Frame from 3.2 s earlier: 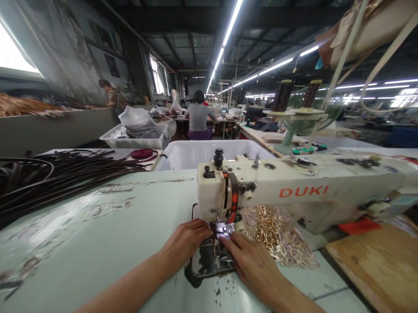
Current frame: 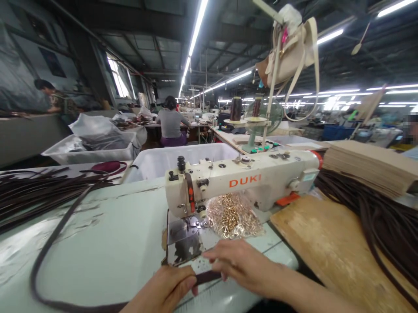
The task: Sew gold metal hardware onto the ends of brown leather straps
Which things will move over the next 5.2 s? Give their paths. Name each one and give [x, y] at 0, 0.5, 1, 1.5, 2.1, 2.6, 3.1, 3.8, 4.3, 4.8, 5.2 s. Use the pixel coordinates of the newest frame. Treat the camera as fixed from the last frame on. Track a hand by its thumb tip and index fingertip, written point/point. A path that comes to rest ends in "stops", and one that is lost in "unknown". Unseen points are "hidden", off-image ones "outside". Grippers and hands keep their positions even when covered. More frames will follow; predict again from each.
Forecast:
brown leather strap: [72, 307] [70, 282] [71, 281] [62, 283] [48, 290] [61, 287] [62, 253] [83, 231] [108, 214] [113, 212] [113, 213]
gold metal clasp: hidden hidden [199, 248] [195, 250] [191, 268] [195, 268] [191, 246] [189, 249] [190, 241] [189, 246] [189, 247]
small dark thread snips: hidden hidden hidden [208, 263] [209, 267] [212, 271] hidden hidden hidden hidden hidden
left hand: [196, 274]/[195, 296] [186, 261]/[193, 253] [190, 264]/[196, 264] [189, 267]/[194, 265] [185, 272]/[188, 279] [186, 272]/[192, 277] [185, 239]/[185, 242] [180, 249]/[186, 247] [183, 237]/[187, 234] [176, 236]/[188, 229] [180, 235]/[188, 230]
right hand: [216, 260]/[207, 256] [233, 207]/[229, 207] [210, 252]/[198, 247] [198, 259]/[196, 260] [197, 268]/[198, 282] [196, 273]/[198, 280] [195, 242]/[190, 242] [195, 241]/[189, 246] [200, 239]/[192, 235] [197, 240]/[194, 238] [196, 239]/[192, 237]

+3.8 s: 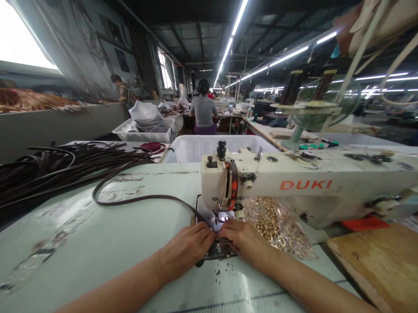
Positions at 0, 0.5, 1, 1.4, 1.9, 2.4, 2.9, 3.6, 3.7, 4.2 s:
brown leather strap: [127, 201] [147, 189] [151, 189] [151, 189] [147, 190] [148, 191] [149, 190] [149, 192] [150, 192] [146, 192]
gold metal clasp: [217, 246] [218, 237] [217, 243] [217, 243] [217, 238] [216, 231] [215, 231] hidden hidden hidden
left hand: [208, 243]/[214, 242] [212, 231]/[216, 229] [205, 228]/[217, 224] [209, 228]/[217, 224] [211, 224]/[218, 224] [210, 222]/[219, 221] [210, 216]/[215, 214] [212, 216]/[212, 221] [212, 216]/[213, 220] [212, 218]/[215, 218]
right hand: [224, 239]/[217, 242] [229, 237]/[221, 231] [226, 238]/[222, 234] [224, 236]/[221, 232] [231, 234]/[220, 226] [234, 224]/[234, 226] [227, 222]/[225, 218] [219, 241]/[214, 238] [219, 242]/[216, 240] [230, 235]/[219, 233]

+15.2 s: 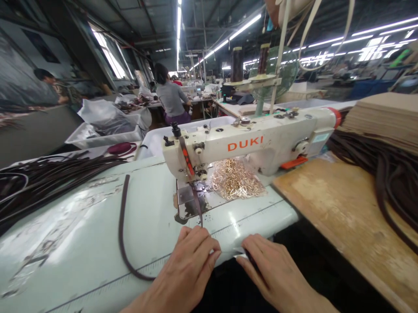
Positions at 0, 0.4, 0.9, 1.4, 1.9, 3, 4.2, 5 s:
brown leather strap: [152, 279] [171, 272] [171, 274] [190, 257] [192, 253] [194, 249] [192, 251] [192, 253]
small dark thread snips: [248, 258] [239, 292] [211, 191] [210, 183] [210, 185] [210, 186] hidden hidden
left hand: [214, 252]/[220, 260] [196, 212]/[198, 217] [188, 189]/[189, 189] [185, 190]/[185, 190] [186, 190]/[186, 190] [192, 192]/[196, 190] [188, 191]/[189, 191] [187, 191]/[188, 191]
right hand: [241, 257]/[245, 261] [237, 310]/[229, 283] [211, 192]/[214, 196] [209, 185]/[206, 186] [209, 186]/[207, 187] [201, 193]/[204, 193] [205, 182]/[210, 181] [205, 182]/[209, 180]

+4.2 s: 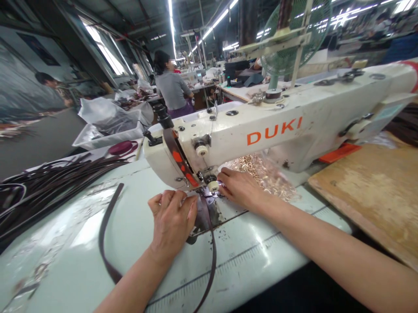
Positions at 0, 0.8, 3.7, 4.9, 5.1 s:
brown leather strap: [206, 291] [206, 294] [212, 273] stops

